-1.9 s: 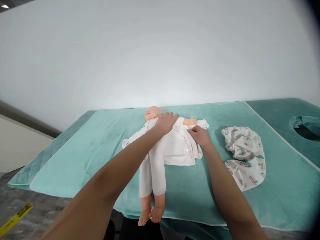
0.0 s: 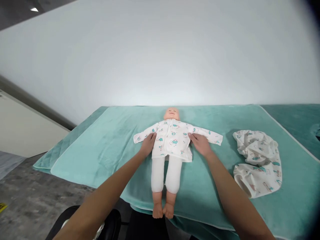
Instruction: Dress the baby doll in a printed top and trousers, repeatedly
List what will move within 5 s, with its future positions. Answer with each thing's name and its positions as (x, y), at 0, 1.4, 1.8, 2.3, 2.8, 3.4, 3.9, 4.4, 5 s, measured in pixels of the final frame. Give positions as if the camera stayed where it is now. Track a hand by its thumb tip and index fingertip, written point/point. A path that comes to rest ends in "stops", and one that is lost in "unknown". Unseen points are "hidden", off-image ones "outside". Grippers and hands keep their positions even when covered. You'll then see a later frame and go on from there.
printed baby top: (171, 139) (176, 125) (171, 127) (165, 127) (158, 141) stops
printed baby trousers: (260, 162) (260, 162) (260, 162) (260, 162) (259, 150) (170, 114) (172, 153) (182, 161) (162, 169)
right hand: (188, 134)/(192, 143) (213, 120)/(216, 121) (216, 117)/(220, 119) (216, 136)/(220, 133) (263, 164)/(260, 153) (189, 108)/(189, 100) (185, 123)/(181, 126) (204, 151)/(197, 134) (170, 140)/(173, 136)

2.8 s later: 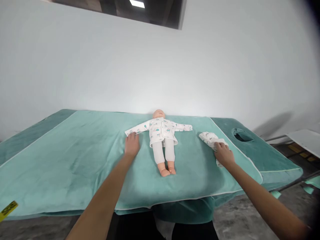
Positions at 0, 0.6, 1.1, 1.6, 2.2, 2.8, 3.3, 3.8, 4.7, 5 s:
printed baby trousers: (213, 142) (168, 116) (171, 141) (171, 154) (168, 149) (174, 136) (172, 128) (170, 146) (173, 144) (168, 136)
left hand: (138, 141)/(141, 138) (156, 129)/(154, 123) (159, 117)/(157, 117) (168, 137)/(163, 136) (159, 122)/(161, 122) (157, 105)/(160, 104) (166, 117)/(167, 113) (177, 117)/(176, 113) (169, 128)/(171, 122) (166, 110)/(168, 111)
right hand: (215, 152)/(213, 146) (179, 113)/(178, 109) (173, 125)/(169, 127) (184, 146)/(178, 135) (168, 133)/(167, 132) (179, 109)/(173, 115) (178, 109)/(174, 106) (179, 107)/(175, 104) (175, 117)/(166, 122) unknown

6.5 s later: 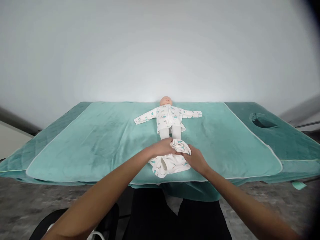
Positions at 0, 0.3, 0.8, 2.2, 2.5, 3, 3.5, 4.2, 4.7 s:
printed baby trousers: (171, 160) (172, 162) (174, 155) (172, 139) (171, 141) (171, 139) (171, 141) (175, 141) (177, 138)
left hand: (179, 155)/(182, 152) (185, 156)/(186, 153) (185, 144)/(184, 141) (171, 127)/(173, 125) (172, 124)/(173, 125) (169, 124)/(170, 123) (173, 130)/(175, 126) (172, 127)/(175, 127) (175, 136)/(176, 129)
right hand: (183, 153)/(181, 150) (183, 152)/(182, 149) (187, 150)/(185, 143) (179, 125)/(179, 125) (171, 131)/(172, 132) (170, 132)/(169, 129) (174, 130)/(172, 128) (174, 134)/(172, 132) (175, 130)/(173, 129)

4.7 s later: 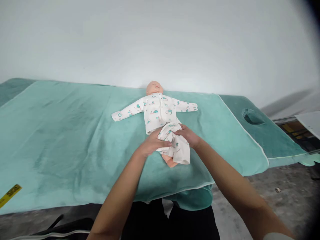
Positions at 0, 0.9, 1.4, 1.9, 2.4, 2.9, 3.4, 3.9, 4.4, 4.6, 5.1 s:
printed baby trousers: (174, 143) (181, 170) (184, 169) (181, 171) (177, 167) (171, 155) (168, 152) (167, 153) (167, 153) (167, 152) (169, 158)
left hand: (173, 143)/(173, 131) (173, 170)/(168, 163) (178, 170)/(174, 164) (173, 174)/(169, 173) (160, 167)/(158, 167) (153, 141)/(153, 140) (149, 135)/(149, 138) (162, 122)/(162, 120) (135, 133)/(135, 131) (153, 140)/(153, 142) (151, 143)/(153, 147)
right hand: (171, 134)/(168, 131) (171, 154)/(169, 149) (173, 155)/(171, 155) (172, 156)/(167, 155) (173, 158)/(169, 154) (176, 137)/(174, 137) (180, 125)/(177, 129) (166, 121)/(166, 120) (191, 123)/(191, 121) (176, 131)/(177, 133) (179, 139)/(182, 141)

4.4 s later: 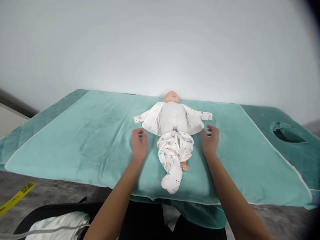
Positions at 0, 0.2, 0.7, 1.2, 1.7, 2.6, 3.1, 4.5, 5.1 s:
printed baby trousers: (174, 153) (174, 153) (175, 159) (178, 157) (174, 149) (175, 141) (174, 137) stops
left hand: (149, 133)/(149, 132) (163, 142)/(163, 144) (161, 144)/(163, 148) (171, 157)/(166, 157) (161, 126)/(160, 128) (164, 128)/(162, 128) (163, 111)/(161, 113) (160, 118)/(161, 115) (161, 108)/(159, 110)
right hand: (201, 130)/(203, 128) (186, 136)/(187, 138) (188, 144)/(191, 146) (185, 134)/(184, 133) (185, 135)/(186, 139) (183, 121)/(184, 121) (183, 111)/(184, 115) (185, 117)/(187, 115) (183, 109)/(182, 112)

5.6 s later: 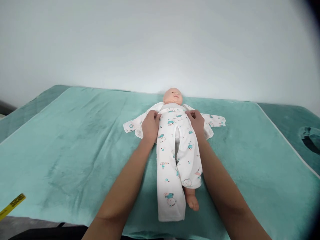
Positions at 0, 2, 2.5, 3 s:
right hand: (188, 113)/(188, 116) (186, 120)/(184, 120) (185, 118)/(186, 122) (189, 124)/(191, 123)

